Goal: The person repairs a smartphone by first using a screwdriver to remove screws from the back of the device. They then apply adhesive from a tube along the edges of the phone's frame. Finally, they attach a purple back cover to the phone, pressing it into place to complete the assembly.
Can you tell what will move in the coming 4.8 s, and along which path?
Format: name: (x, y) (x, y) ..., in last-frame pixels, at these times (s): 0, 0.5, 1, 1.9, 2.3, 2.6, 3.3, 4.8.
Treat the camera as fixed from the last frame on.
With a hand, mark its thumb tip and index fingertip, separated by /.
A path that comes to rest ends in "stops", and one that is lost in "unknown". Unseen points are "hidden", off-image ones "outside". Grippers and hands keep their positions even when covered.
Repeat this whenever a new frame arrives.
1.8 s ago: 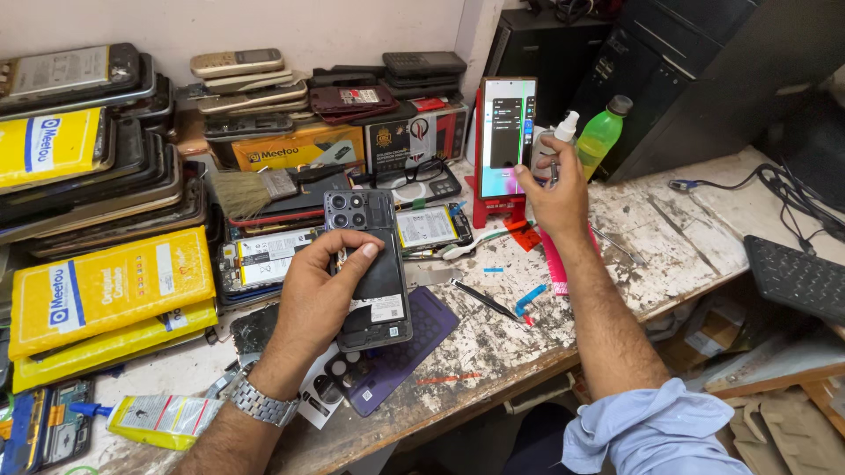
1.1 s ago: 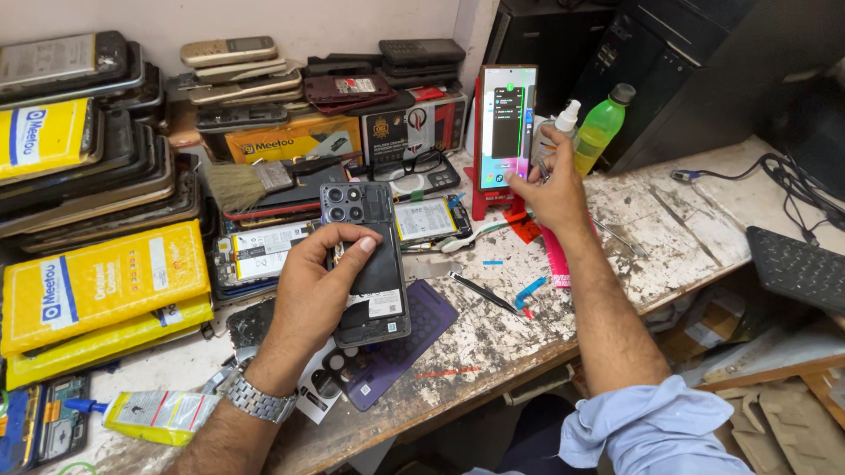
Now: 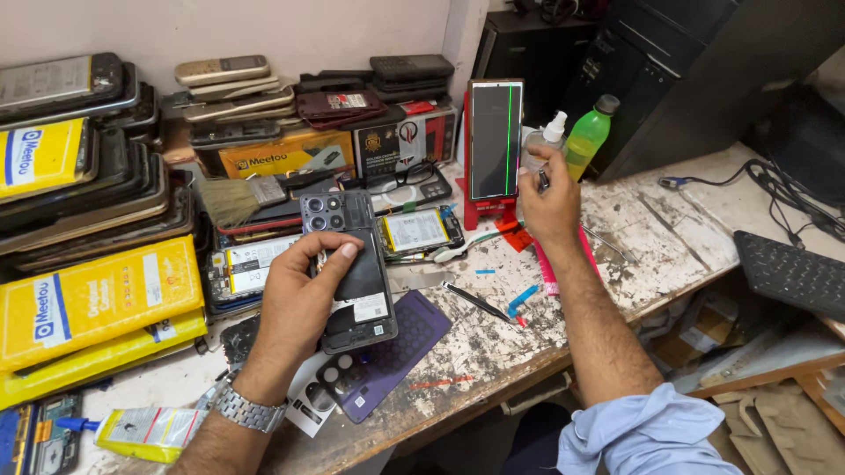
silver precision screwdriver: (543, 178) (545, 182) (542, 181) (537, 180) (521, 188) (518, 188) (516, 188) hidden
right hand: (524, 173)/(531, 149) (520, 174)/(527, 157) (498, 193)/(519, 163) (517, 175)/(529, 152) (507, 175)/(512, 146) (506, 174)/(509, 146) (504, 173)/(516, 139) (493, 181)/(502, 143)

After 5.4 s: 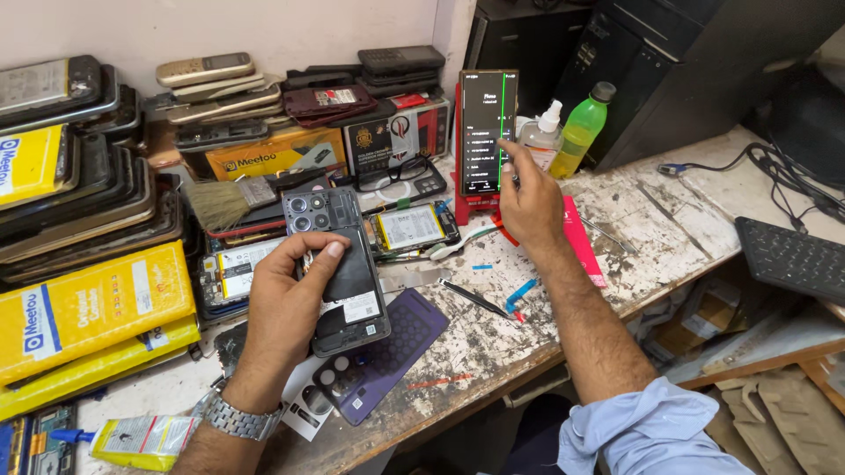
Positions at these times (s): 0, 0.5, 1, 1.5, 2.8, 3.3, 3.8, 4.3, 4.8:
black smartphone with back cover removed: (337, 269) (337, 271) (340, 273) (344, 277) (330, 271) (323, 271) stops
silver precision screwdriver: hidden hidden (532, 175) (564, 194) (403, 194) (372, 216) (360, 228) stops
left hand: (338, 249)/(346, 245) (338, 251)/(346, 247) (344, 251)/(350, 248) (348, 254)/(352, 252) (324, 243)/(335, 243) (310, 239)/(322, 244) (296, 235)/(314, 241) (300, 236)/(316, 240) (306, 237)/(317, 241)
right hand: (505, 167)/(502, 140) (504, 168)/(495, 154) (521, 164)/(513, 150) (627, 144)/(589, 148) (408, 192)/(408, 158) (363, 229)/(373, 203) (355, 246)/(364, 218) stops

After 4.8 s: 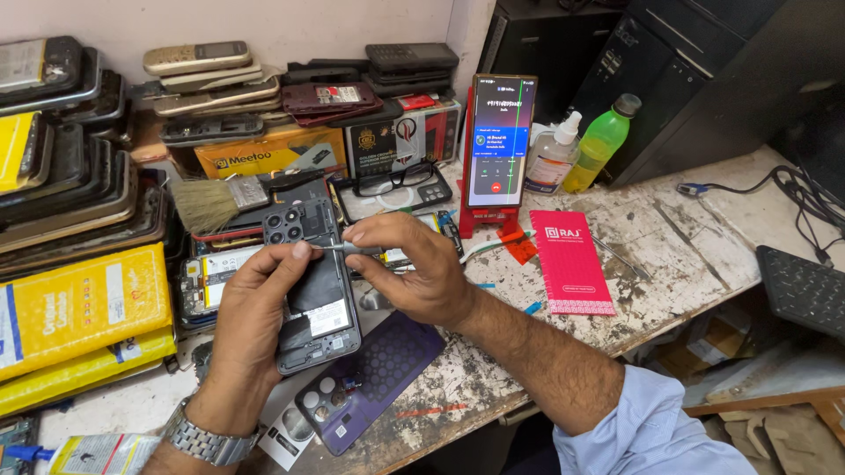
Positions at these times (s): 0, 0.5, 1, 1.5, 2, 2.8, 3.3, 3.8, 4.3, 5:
black smartphone with back cover removed: (312, 284) (314, 284) (322, 280) (263, 250) (241, 241) (243, 247) (247, 248) (241, 250) (241, 248) (252, 245)
silver precision screwdriver: (357, 248) (359, 247) (366, 226) (386, 211) (341, 282) (327, 296) (325, 299) (322, 306) (302, 302) (311, 303)
left hand: (300, 249)/(312, 254) (305, 251)/(318, 254) (311, 246)/(315, 218) (260, 251)/(150, 194) (238, 245)/(129, 209) (248, 250)/(131, 207) (252, 251)/(138, 204) (248, 253)/(135, 206) (250, 248)/(149, 198) (254, 248)/(158, 191)
right hand: (351, 263)/(359, 239) (355, 261)/(365, 235) (365, 240)/(378, 214) (385, 215)/(400, 190) (340, 284)/(336, 268) (320, 304)/(317, 280) (328, 312)/(341, 287) (327, 316)/(331, 286) (324, 326)/(295, 307) (323, 316)/(307, 295)

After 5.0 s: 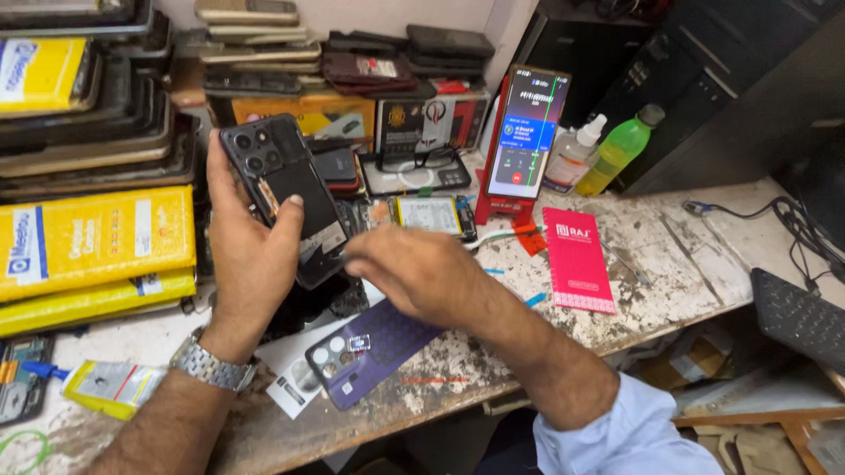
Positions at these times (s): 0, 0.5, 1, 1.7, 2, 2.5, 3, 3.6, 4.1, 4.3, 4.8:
black smartphone with back cover removed: (291, 198) (298, 193) (284, 194) (318, 214) (333, 217) (348, 241) stops
silver precision screwdriver: (346, 259) (346, 251) (339, 259) (449, 274) (486, 294) (480, 292) (464, 250) (440, 185) (430, 199) (427, 200) (424, 203)
left hand: (291, 201)/(210, 129) (295, 198)/(207, 132) (285, 196)/(193, 138) (279, 193)/(279, 198) (303, 199)/(306, 206) (339, 209)/(341, 214) (341, 215)/(344, 220) (363, 232)/(368, 217) (365, 224)/(369, 214) stops
right hand: (355, 273)/(344, 249) (348, 263)/(338, 245) (343, 269)/(331, 250) (454, 260)/(462, 245) (485, 285)/(494, 269) (478, 282)/(488, 267) unknown

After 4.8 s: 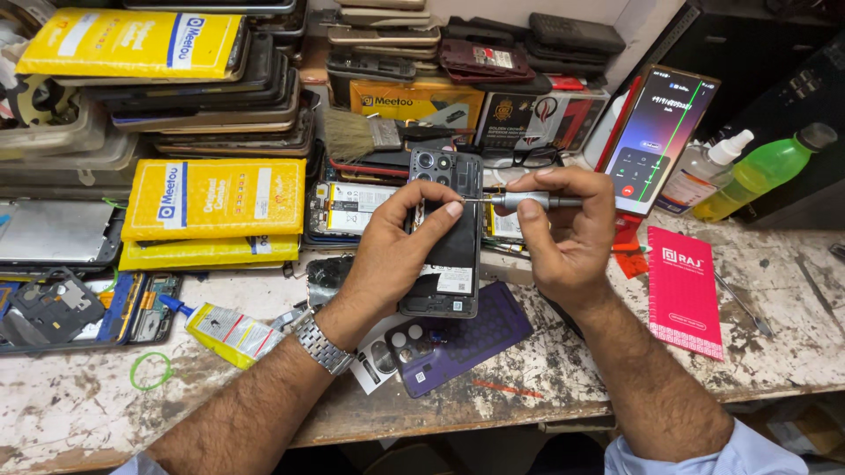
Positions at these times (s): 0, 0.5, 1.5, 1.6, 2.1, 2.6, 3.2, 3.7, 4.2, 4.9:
black smartphone with back cover removed: (444, 234) (443, 234) (440, 231) (441, 231) (460, 257) (468, 248) (466, 251) (467, 249) (466, 259) (454, 255)
silver precision screwdriver: (526, 201) (526, 201) (520, 203) (521, 200) (532, 188) (548, 188) (527, 192) (531, 187) (526, 186) (510, 177)
left hand: (457, 209)/(460, 208) (456, 208)/(459, 207) (454, 209)/(460, 205) (456, 213)/(463, 197) (461, 255)/(432, 148) (467, 249)/(436, 143) (465, 254)/(446, 149) (465, 250)/(443, 142) (466, 253)/(436, 141) (451, 250)/(421, 138)
right hand: (527, 202)/(548, 178) (528, 204)/(549, 178) (519, 207)/(536, 184) (520, 204)/(540, 180) (522, 193)/(545, 171) (540, 192)/(569, 173) (520, 197)/(536, 179) (528, 205)/(552, 190) (528, 204)/(551, 182) (509, 191)/(537, 183)

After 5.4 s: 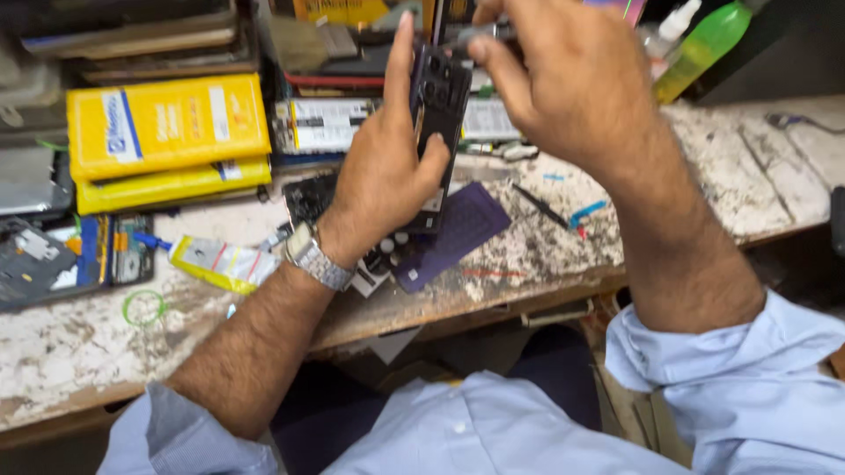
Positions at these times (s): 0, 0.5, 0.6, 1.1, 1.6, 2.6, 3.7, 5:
black smartphone with back cover removed: (437, 135) (435, 120) (420, 125) (415, 134) (418, 145) (415, 116) (424, 122) (433, 113)
silver precision screwdriver: (478, 37) (515, 156) (521, 173) (542, 242) (538, 253) (542, 98) (504, 84) hidden
left hand: (434, 141)/(390, 21) (426, 116)/(393, 55) (418, 103)/(389, 68) (387, 103)/(386, 113) (390, 113)/(392, 124) (429, 97)/(433, 88) (437, 98)/(441, 95) (445, 92)/(447, 88)

